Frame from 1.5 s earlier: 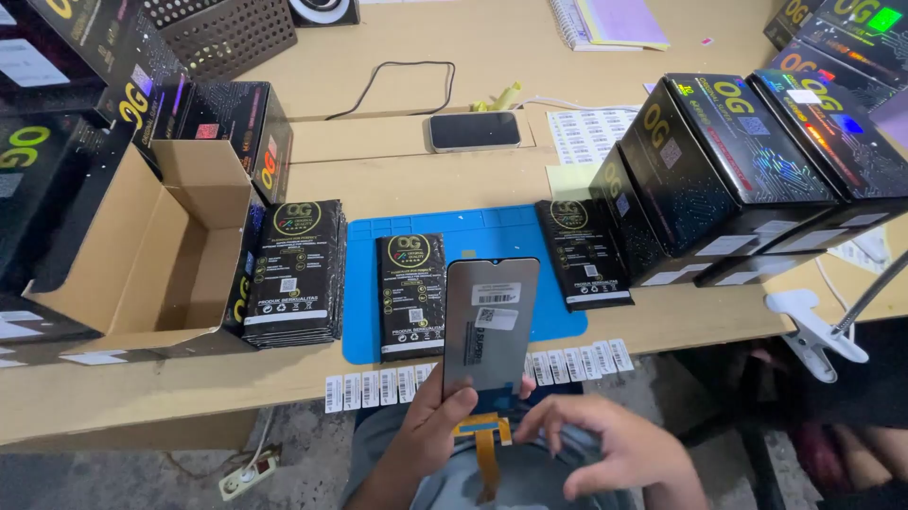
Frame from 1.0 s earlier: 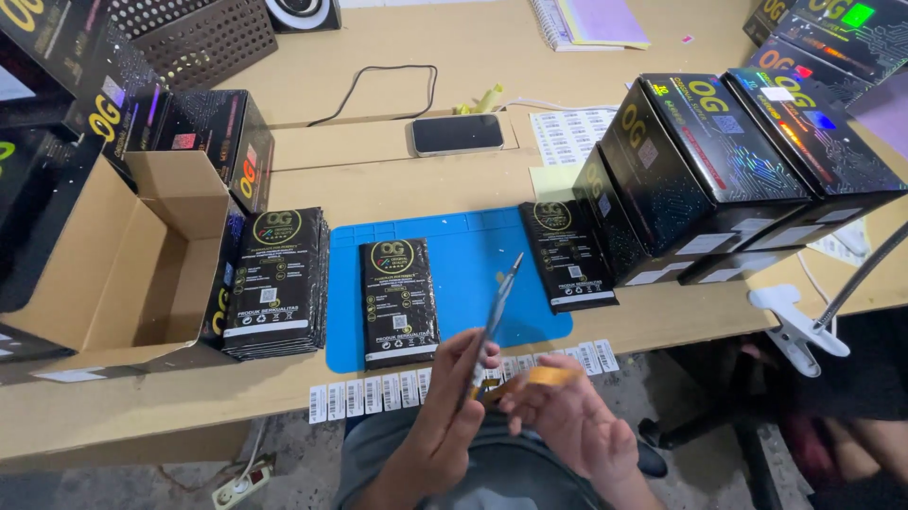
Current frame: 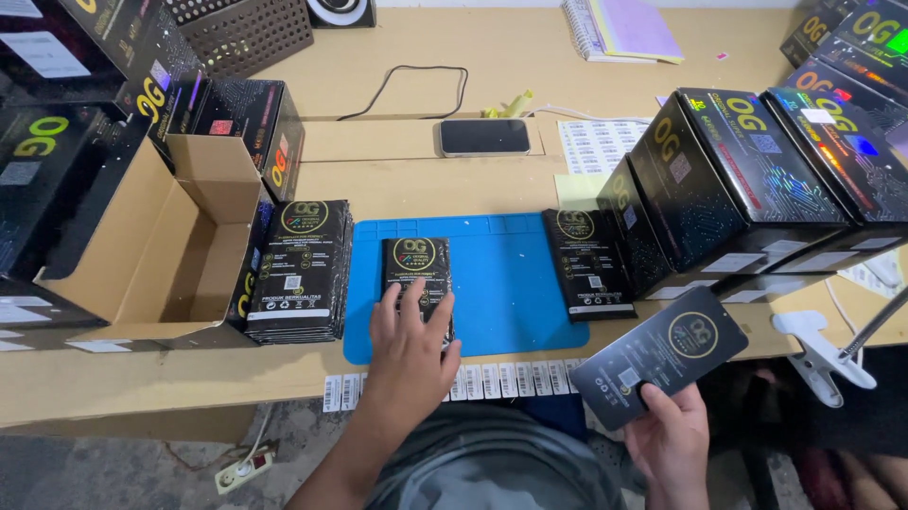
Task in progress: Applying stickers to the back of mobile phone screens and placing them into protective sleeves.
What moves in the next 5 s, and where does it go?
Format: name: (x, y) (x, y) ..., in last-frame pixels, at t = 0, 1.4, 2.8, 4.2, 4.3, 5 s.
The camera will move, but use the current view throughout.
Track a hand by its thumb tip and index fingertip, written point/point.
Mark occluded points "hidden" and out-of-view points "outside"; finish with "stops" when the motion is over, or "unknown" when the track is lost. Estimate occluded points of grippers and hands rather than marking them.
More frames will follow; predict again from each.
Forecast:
phone screen with orange flex cable: (658, 358) (656, 361) (580, 378) hidden hidden hidden
black OG protective sleeve: (416, 288) (464, 340) (530, 406) (585, 265) (585, 263) (579, 251)
left hand: (458, 341)/(450, 297) (490, 385)/(480, 310) (545, 447)/(509, 349) (377, 395)/(361, 341) (367, 393)/(350, 343) (332, 380)/(321, 349)
right hand: (651, 384)/(657, 349) (651, 385)/(653, 354) (584, 424)/(572, 369) (602, 320)/(609, 292) (603, 319)/(614, 291) (546, 285)/(554, 244)

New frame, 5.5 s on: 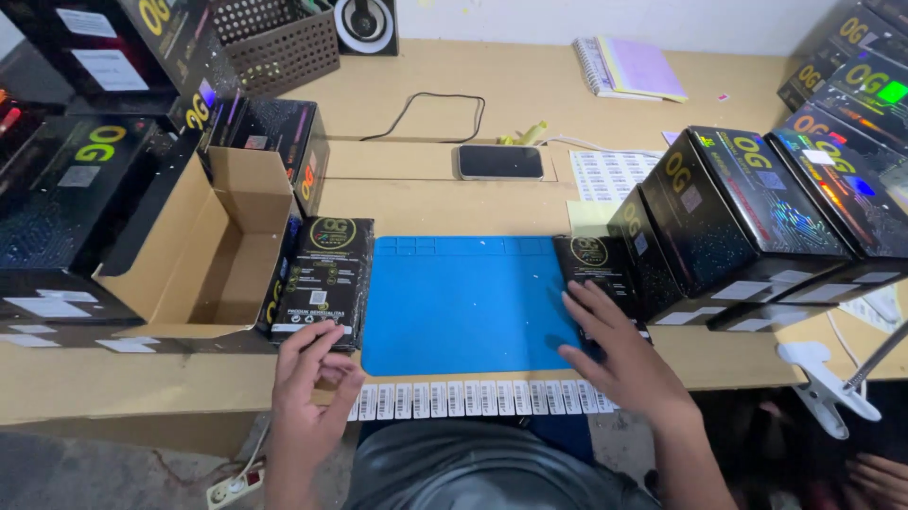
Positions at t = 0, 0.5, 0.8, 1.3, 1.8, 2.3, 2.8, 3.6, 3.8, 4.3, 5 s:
black OG protective sleeve: (324, 276) (412, 359) (496, 420) (508, 425) (520, 453) (440, 339) (423, 316) (401, 319) stops
phone screen with orange flex cable: hidden hidden hidden hidden hidden (679, 365) (653, 379) (616, 440) (593, 451) (576, 444) (535, 404)
left hand: (356, 370)/(345, 329) (373, 416)/(372, 414) (458, 457)/(457, 440) (477, 478)/(478, 432) (476, 502)/(490, 458) (440, 410)/(433, 375) (435, 385)/(449, 359) (487, 429)/(531, 403) (525, 471)/(569, 447) (519, 476)/(562, 450) (486, 448)/(523, 390)
right hand: (564, 352)/(564, 294) (569, 442)/(542, 418) (588, 413)/(586, 410) (588, 410)/(585, 406) (573, 455)/(550, 463) (706, 415)/(743, 392) (715, 391)/(698, 381) (679, 415)/(653, 426) (630, 414)/(613, 441) (615, 406)/(589, 409) (608, 411)/(582, 381)

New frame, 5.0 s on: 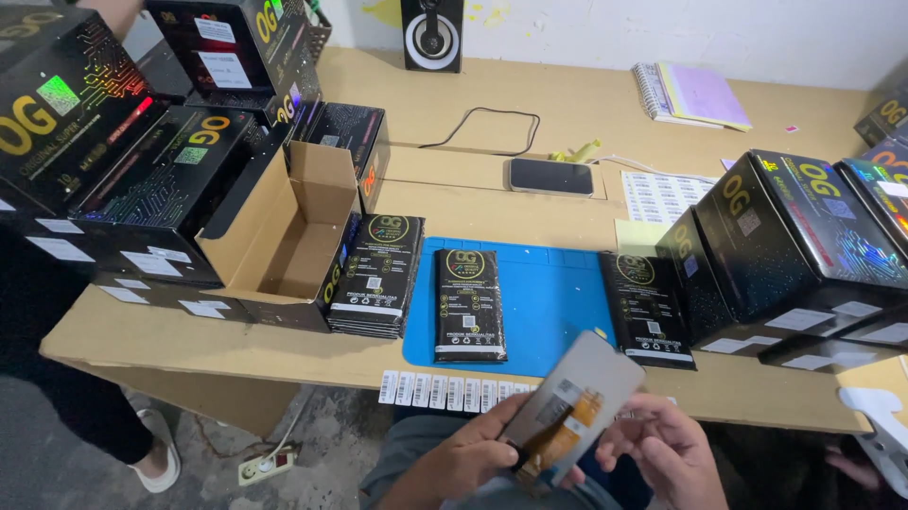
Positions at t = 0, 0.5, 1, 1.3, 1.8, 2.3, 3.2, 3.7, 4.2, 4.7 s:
phone screen with orange flex cable: (570, 411) (505, 351) (498, 313) (505, 318) (500, 326) (500, 327) (489, 323) (489, 321) (517, 335) (521, 338)
left hand: (519, 446)/(559, 398) (476, 426)/(500, 345) (492, 412)/(493, 315) (500, 416)/(498, 315) (497, 424)/(494, 321) (493, 426)/(489, 323) (491, 423)/(476, 316) (484, 403)/(484, 315) (506, 425)/(509, 332) (511, 430)/(511, 337)
right hand: (644, 433)/(619, 399) (596, 460)/(573, 444) (585, 481)/(557, 449) (567, 490)/(539, 436) (544, 477)/(513, 425) (539, 485)/(510, 445) outside/(516, 504) outside (552, 458)/(559, 433) (551, 457)/(559, 431)

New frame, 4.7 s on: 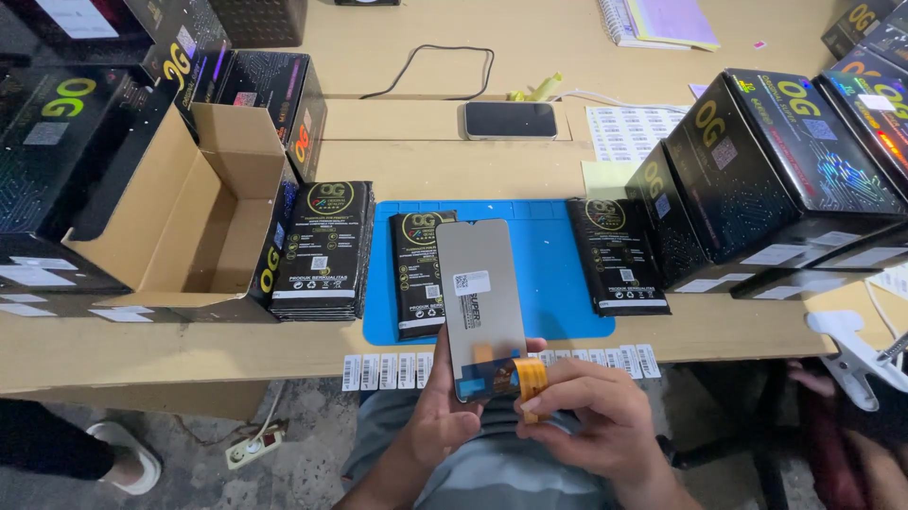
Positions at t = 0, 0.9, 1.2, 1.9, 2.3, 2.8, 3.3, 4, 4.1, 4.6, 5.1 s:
phone screen with orange flex cable: (482, 309) (485, 312) (496, 319) (489, 314) (473, 300) (477, 305) (489, 310) (505, 321) (511, 324) (525, 342) (623, 448)
left hand: (478, 413)/(473, 306) (494, 420)/(475, 310) (500, 395)/(481, 317) (495, 385)/(490, 317) (480, 363)/(452, 308) (492, 372)/(458, 312) (504, 376)/(475, 313) (511, 400)/(502, 317) (511, 398)/(505, 318) (524, 412)/(523, 325) (514, 477)/(549, 469)
right hand: (524, 432)/(530, 406) (520, 434)/(525, 405) (560, 418)/(545, 373) (545, 431)/(534, 401) (487, 401)/(514, 337) (501, 396)/(521, 332) (512, 408)/(537, 343) (542, 418)/(548, 401) (553, 423)/(553, 418) (566, 411)/(564, 401) (611, 414)/(544, 397)

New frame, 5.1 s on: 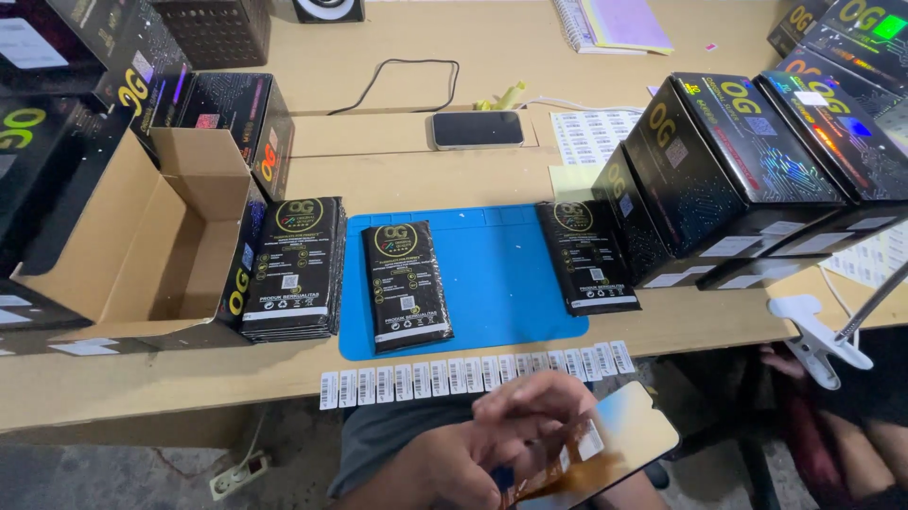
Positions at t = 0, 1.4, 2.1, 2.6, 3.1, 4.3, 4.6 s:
phone screen with orange flex cable: (596, 446) (548, 349) (517, 321) (462, 287) (440, 287) (438, 278) (452, 289)
left hand: (493, 483)/(528, 473) (509, 419)/(521, 389) (500, 400)/(506, 370) (457, 372)/(460, 339) (441, 364)/(441, 322) (431, 385)/(430, 386) (446, 368)/(448, 337)
right hand: (580, 414)/(517, 401) (581, 325)/(585, 337) (520, 328)/(524, 320) (550, 491)/(541, 481) (609, 428)/(601, 426) outside (531, 234)/(532, 231)

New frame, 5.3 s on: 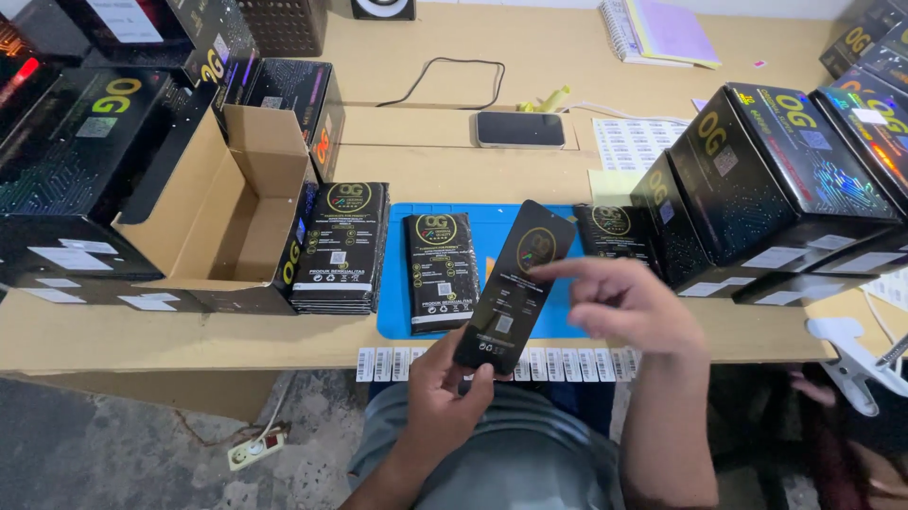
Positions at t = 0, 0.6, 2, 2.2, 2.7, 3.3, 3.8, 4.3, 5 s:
phone screen with orange flex cable: (515, 288) (523, 293) (535, 297) (532, 301) (533, 315) (535, 318) (526, 309) (530, 307) (513, 292)
right hand: (566, 316)/(534, 276) (595, 274)/(582, 262) (609, 270)/(610, 237) (611, 264)/(606, 255) (546, 315)/(548, 309) (639, 314)/(642, 332) (527, 403)/(513, 351) (629, 285)/(624, 245) (514, 368)/(512, 329)

